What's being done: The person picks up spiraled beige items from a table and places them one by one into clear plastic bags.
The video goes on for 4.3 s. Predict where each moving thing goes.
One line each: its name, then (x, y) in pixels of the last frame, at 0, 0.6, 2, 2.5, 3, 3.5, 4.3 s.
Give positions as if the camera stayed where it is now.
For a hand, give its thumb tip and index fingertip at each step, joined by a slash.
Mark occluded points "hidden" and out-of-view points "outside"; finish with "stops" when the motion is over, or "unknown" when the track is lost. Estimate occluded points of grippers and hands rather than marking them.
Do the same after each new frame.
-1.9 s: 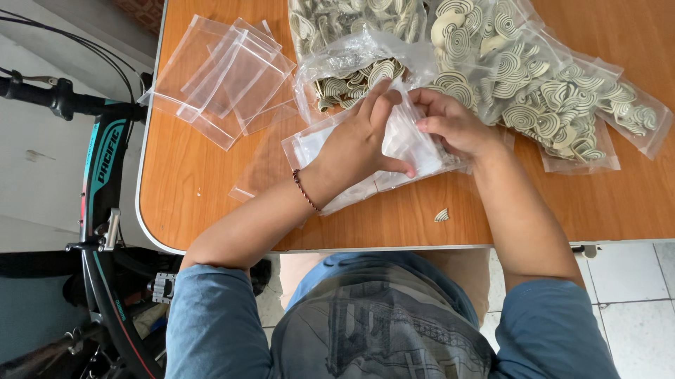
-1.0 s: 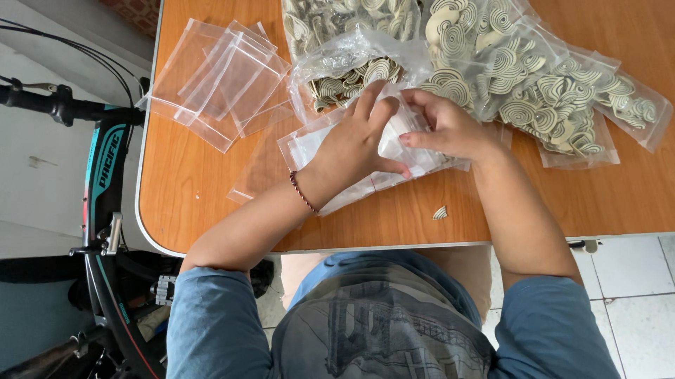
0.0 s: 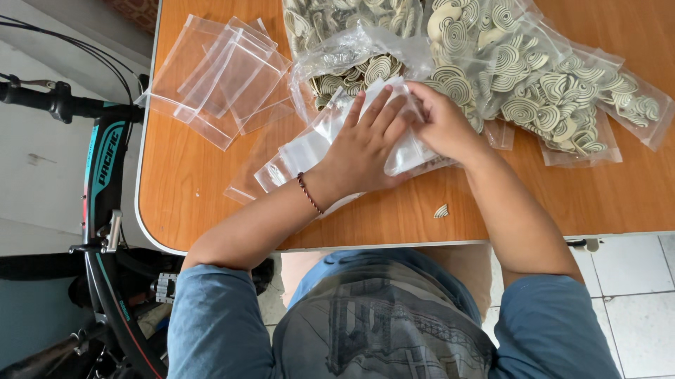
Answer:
stack of clear plastic bags: (369, 142) (377, 138) (401, 125) (426, 120) (469, 108) (494, 113) hidden
clear plastic outer wrapper: (329, 163) (320, 173) (316, 178) (315, 179) (315, 182) (311, 191) (316, 191)
left hand: (409, 176)/(409, 116) (412, 191)/(419, 100) (384, 180)/(376, 143) (387, 188)/(374, 140) (380, 182)/(368, 137) (371, 195)/(389, 151) (373, 193)/(376, 160)
right hand: (405, 124)/(396, 88) (409, 121)/(407, 72) (442, 112)/(446, 83) (470, 104)/(477, 77) (522, 101)/(543, 70) (571, 108)/(594, 64) unknown

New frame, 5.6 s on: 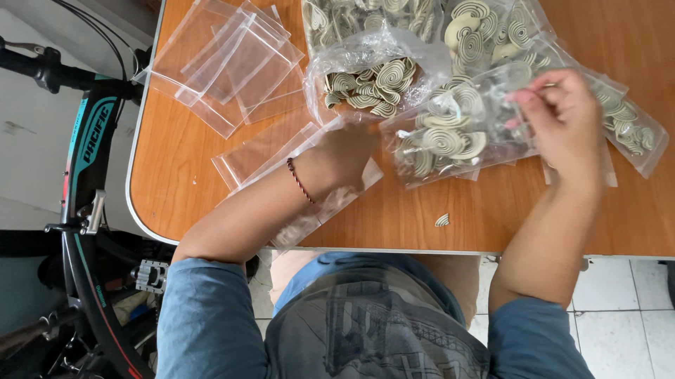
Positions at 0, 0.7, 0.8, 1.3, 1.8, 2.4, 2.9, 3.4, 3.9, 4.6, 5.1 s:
clear zip bag partly filled with spiral chips: (462, 126) (443, 123) (436, 119) (428, 134) (424, 144) (423, 146) (421, 148) (421, 131) (420, 116) (392, 122) (388, 134)
left hand: (361, 195)/(377, 150) (403, 138)/(406, 120) (394, 128)/(399, 114) (410, 138)/(409, 119) (419, 128)/(398, 123) (423, 127)/(397, 127) (424, 129)/(405, 132) (423, 126)/(408, 124) (398, 153)/(409, 87) (379, 144)/(387, 85) (383, 155)/(398, 96)
right hand: (525, 96)/(532, 91) (491, 86)/(498, 73) (496, 85)/(482, 75) (475, 95)/(465, 93) (461, 125)/(446, 116) (461, 123)/(443, 117) (459, 124)/(444, 122) (452, 139)/(439, 107) (459, 110)/(447, 87) (468, 83)/(442, 91) (427, 128)/(422, 131)

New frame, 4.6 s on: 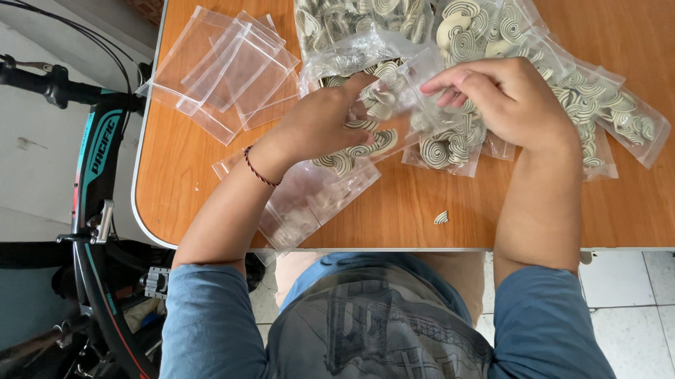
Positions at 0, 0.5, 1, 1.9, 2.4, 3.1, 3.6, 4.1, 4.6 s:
clear zip bag partly filled with spiral chips: (382, 121) (379, 133) (380, 133) (377, 137) (378, 140) (358, 143) (360, 139) (351, 144) (350, 147)
left hand: (371, 143)/(376, 85) (374, 154)/(387, 95) (356, 164)/(375, 113) (361, 165)/(373, 128) (359, 166)/(371, 129) (337, 168)/(337, 124) (373, 134)/(382, 87) (377, 189)/(383, 101) (372, 187)/(374, 108)
right hand: (452, 79)/(428, 88) (415, 125)/(411, 129) (412, 130)/(391, 142) (415, 152)/(384, 144) (421, 183)/(375, 143) (391, 127)/(374, 132) (405, 124)/(376, 118) (400, 127)/(376, 128) (410, 112)/(396, 135)

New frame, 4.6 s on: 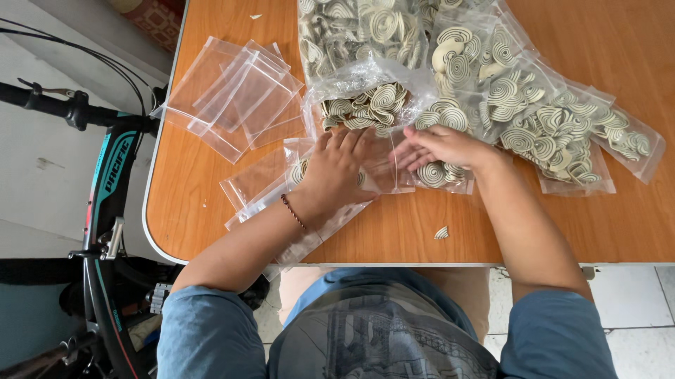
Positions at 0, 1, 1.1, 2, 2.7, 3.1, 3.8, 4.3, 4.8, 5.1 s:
round beige spiral chip: hidden hidden hidden (410, 124) (381, 149) (378, 158) (365, 164) (376, 166) (368, 167) (369, 168)
left hand: (372, 202)/(373, 128) (379, 181)/(351, 113) (379, 181)/(351, 112) (381, 186)/(355, 116) (388, 201)/(369, 116) (389, 208)/(375, 127) (385, 205)/(368, 122) (388, 205)/(368, 121) (391, 212)/(377, 127) (392, 194)/(376, 126)
right hand: (407, 131)/(394, 153) (396, 139)/(389, 126) (392, 147)/(383, 129) (419, 119)/(417, 116) (399, 150)/(399, 142) (391, 148)/(397, 144) (392, 172)/(384, 163) (399, 164)/(402, 159) (398, 171)/(395, 167) (397, 164)/(388, 154)

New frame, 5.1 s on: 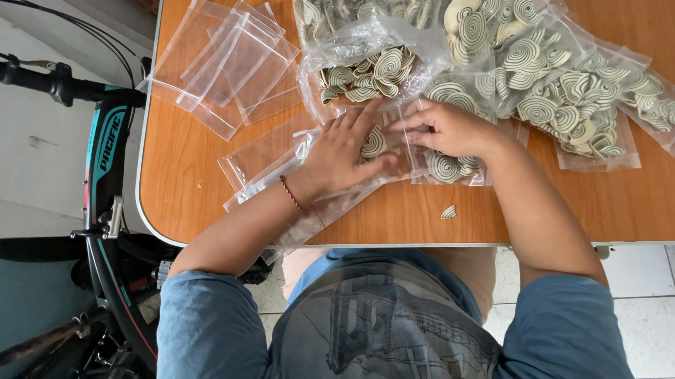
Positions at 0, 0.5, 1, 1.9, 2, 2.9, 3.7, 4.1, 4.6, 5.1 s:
clear zip bag partly filled with spiral chips: (361, 149) (370, 159) (383, 144) (387, 142) (389, 142) (386, 137) (388, 134) (386, 133) (391, 135) (392, 136)
round beige spiral chip: (371, 144) (385, 149) (395, 128) (390, 131) (391, 129) (388, 126) (385, 118) (380, 122) (386, 122) (387, 122)
left hand: (396, 173)/(379, 97) (373, 143)/(357, 129) (381, 157)/(375, 127) (394, 144)/(389, 135) (392, 143)/(389, 134) (391, 140)/(388, 131) (382, 131)/(386, 126) (396, 148)/(395, 129) (396, 149)/(395, 138) (390, 142)/(388, 135)
right hand: (403, 140)/(392, 129) (423, 104)/(410, 105) (420, 129)/(407, 117) (404, 137)/(404, 126) (404, 137)/(408, 125) (406, 133)/(407, 129) (401, 124)/(404, 126) (399, 126)/(396, 120) (399, 125)/(398, 124) (394, 148)/(391, 125)

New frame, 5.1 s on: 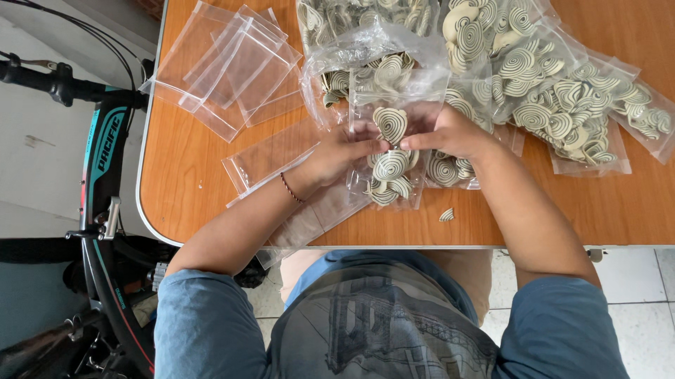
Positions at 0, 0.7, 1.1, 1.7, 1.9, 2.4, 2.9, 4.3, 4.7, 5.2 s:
clear zip bag partly filled with spiral chips: (394, 138) (391, 137) (392, 137) (388, 169) (388, 168) (393, 179) (389, 177) (387, 183) stops
round beige spiral chip: (390, 124) (387, 111) (387, 103) (404, 139) (404, 138) (427, 177) (404, 163) (377, 164) (382, 168) (374, 166)
left hand: (393, 144)/(391, 138) (384, 135)/(384, 131) (389, 136)/(386, 123) (385, 166)/(389, 155) (390, 169)/(394, 156) (399, 184)/(397, 164) (404, 174)/(397, 161) (397, 178)/(395, 161) (399, 178)/(398, 151) (398, 180)/(395, 155)
right hand: (397, 149)/(394, 128) (394, 134)/(394, 126) (403, 123)/(401, 121) (423, 121)/(420, 114) (420, 131)/(417, 120) (425, 161)/(429, 155) (414, 152)/(418, 151) (400, 162)/(374, 157) (413, 165)/(400, 160) (413, 166)/(395, 168)

